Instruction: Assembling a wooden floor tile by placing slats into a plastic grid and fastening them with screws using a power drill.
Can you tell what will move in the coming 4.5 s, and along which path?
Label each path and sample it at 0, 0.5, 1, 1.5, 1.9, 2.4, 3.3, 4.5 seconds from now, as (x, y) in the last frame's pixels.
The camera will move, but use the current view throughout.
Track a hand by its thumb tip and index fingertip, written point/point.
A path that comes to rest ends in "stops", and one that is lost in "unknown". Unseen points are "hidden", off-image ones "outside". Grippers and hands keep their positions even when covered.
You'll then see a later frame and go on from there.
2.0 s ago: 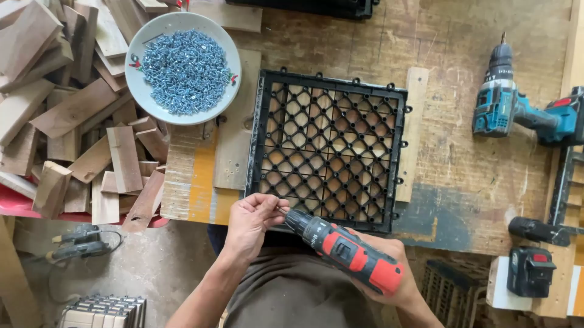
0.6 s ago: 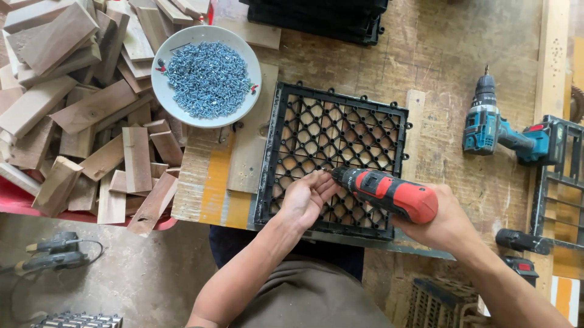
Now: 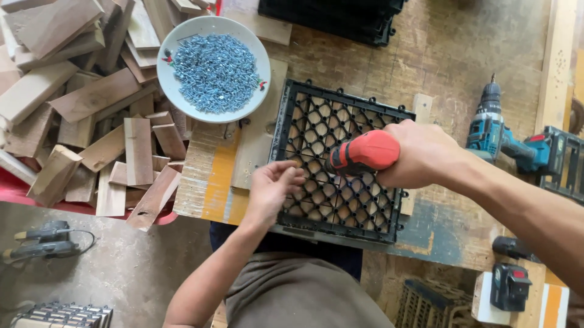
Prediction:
red and black cordless drill: (365, 153) (377, 162) (421, 196) (400, 217) (399, 217) (397, 212) (378, 203) (405, 229)
left hand: (293, 169)/(295, 164) (210, 80)/(213, 87) (226, 88)/(229, 93) (307, 177)/(310, 167) (310, 170)/(312, 175) (315, 169)/(315, 175) (272, 158)/(274, 154) (320, 193)/(323, 195)
right hand: (387, 177)/(392, 168) (400, 173)/(394, 169) (413, 223)/(418, 212) (392, 243)/(392, 227) (389, 242)/(390, 230) (398, 239)/(399, 231) (399, 215)/(402, 213) (403, 257)/(403, 241)

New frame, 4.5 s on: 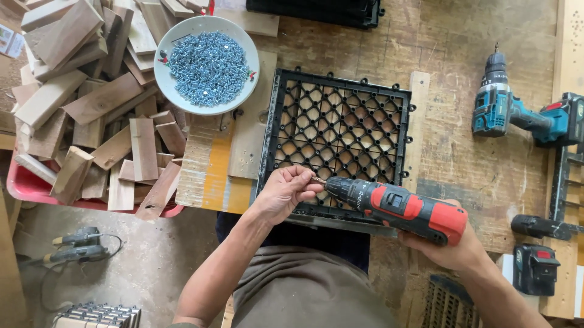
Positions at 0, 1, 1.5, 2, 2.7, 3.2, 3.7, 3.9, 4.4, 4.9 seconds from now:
red and black cordless drill: (401, 206) (387, 205) (386, 201) (382, 213) (398, 205) (396, 202) (396, 207) (403, 210) (385, 206) (391, 203)
small silver screw: (314, 178) (319, 199) (314, 199) (316, 197) (318, 196) (314, 189) (318, 192) (323, 198) hidden hidden
left hand: (311, 174)/(315, 177) (201, 85)/(195, 83) (202, 86)/(196, 82) (249, 100)/(237, 88) (316, 199)/(317, 196) (313, 193)/(315, 190) (319, 202)/(322, 189) (312, 209)/(322, 180) (310, 218)/(320, 186) (317, 216)/(324, 193)
right hand: (400, 235)/(400, 219) (406, 230)/(413, 222) (386, 228)/(377, 201) (398, 236)/(400, 228) (413, 234)/(422, 229) (402, 231)/(405, 223) (414, 236)/(417, 229) (424, 237)/(430, 231) (405, 231)/(402, 219) (404, 226)/(390, 211)

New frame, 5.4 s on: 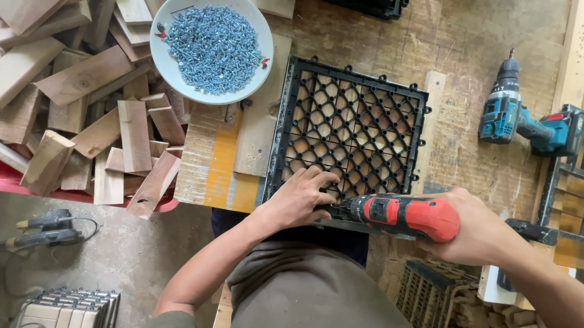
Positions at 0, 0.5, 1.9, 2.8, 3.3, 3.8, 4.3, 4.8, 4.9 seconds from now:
red and black cordless drill: (402, 215) (397, 218) (386, 218) (386, 214) (387, 215) (384, 213) (423, 189) (475, 190) (470, 188)
left hand: (327, 219)/(334, 201) (325, 217)/(335, 202) (327, 218)/(334, 201) (355, 240)/(384, 186) (358, 241)/(388, 192) (358, 238)/(387, 192) (194, 75)/(196, 87) (202, 61)/(197, 61) (209, 60)/(206, 61)
right hand: (420, 239)/(428, 232) (413, 239)/(388, 205) (403, 236)/(382, 208) (372, 237)/(394, 211) (389, 234)/(392, 211) (389, 236)/(391, 206) (443, 222)/(454, 211) (450, 214)/(460, 195) (443, 209)/(458, 194)

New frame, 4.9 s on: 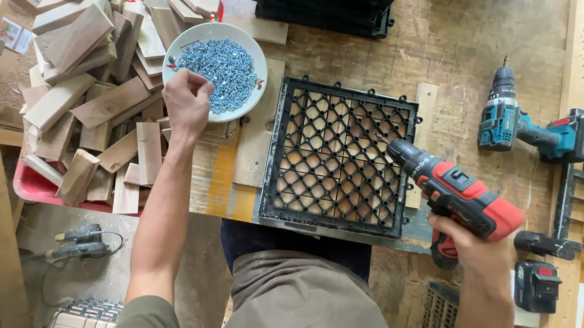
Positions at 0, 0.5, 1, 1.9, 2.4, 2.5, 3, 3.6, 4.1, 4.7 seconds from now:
red and black cordless drill: (458, 191) (381, 249) (386, 220) (403, 186) (394, 141) (383, 126) (375, 120) (477, 152) (452, 177) (456, 171)
small silver screw: hidden (312, 193) (315, 163) (339, 137) (337, 126) hidden hidden hidden hidden hidden
left hand: (210, 83)/(207, 84) (313, 184)/(317, 187) (313, 157)/(314, 164) (338, 144)/(340, 140) (336, 147)/(339, 142) (325, 151)/(329, 144) (303, 144)/(295, 115) (322, 159)/(319, 118) (324, 158)/(319, 117) (280, 116)/(280, 96)
right hand: (433, 214)/(447, 198) (348, 248)/(351, 245) (373, 225)/(377, 205) (402, 204)/(405, 177) (412, 151)/(394, 137) (400, 135)/(402, 134) (401, 129)/(407, 127) (464, 179)/(470, 163) (427, 191)/(433, 172) (431, 184)/(434, 167)

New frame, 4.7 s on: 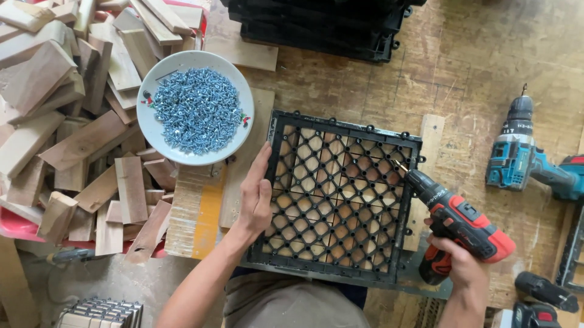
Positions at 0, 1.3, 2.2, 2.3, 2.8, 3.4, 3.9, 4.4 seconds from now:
red and black cordless drill: (461, 223) (493, 237) (406, 225) (379, 222) (324, 219) (410, 239) (486, 268) (490, 255)
small silver screw: hidden hidden hidden hidden (246, 149) (331, 162) (398, 230) (406, 236)
left hand: (267, 179)/(269, 148) (193, 133)/(189, 134) (207, 127)/(202, 126) (208, 128)/(206, 124) (239, 147)/(235, 141) (327, 161)/(332, 160) (384, 223)/(398, 177) (379, 249)/(400, 188)
right hand: (433, 236)/(437, 215) (450, 249)/(470, 235) (385, 247)/(396, 235) (359, 247)/(371, 233) (303, 237)/(314, 230) (377, 257)/(392, 242) (477, 303)/(490, 292) (490, 299)/(504, 287)

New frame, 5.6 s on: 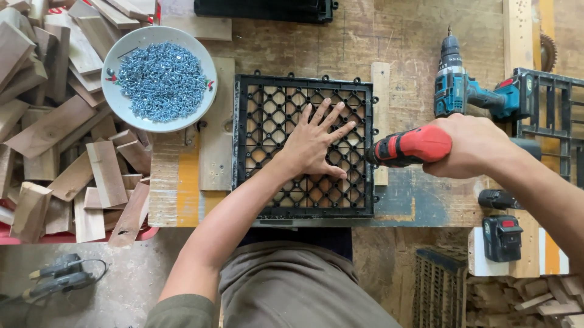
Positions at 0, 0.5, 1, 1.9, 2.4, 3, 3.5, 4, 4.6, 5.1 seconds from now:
red and black cordless drill: (411, 148) (440, 126) (412, 132) (426, 145) stops
black plastic grid tile with wooden slats: (304, 146) (304, 146) (304, 146) (317, 144) stops
left hand: (348, 180)/(355, 121) (320, 118)/(303, 77) (252, 85)/(239, 76) (222, 78)/(232, 64) (238, 122)/(256, 123) (234, 120)/(251, 138) (228, 124)/(252, 133) (225, 127)/(254, 123) (225, 128)/(257, 126) (224, 125)/(257, 129)
right hand: (434, 167)/(435, 158) (439, 144)/(449, 115) (420, 134)/(416, 99) (402, 97)/(400, 82) (398, 132)/(394, 111) (384, 176)/(390, 128) (372, 178)/(388, 138) (373, 183)/(394, 139) stops

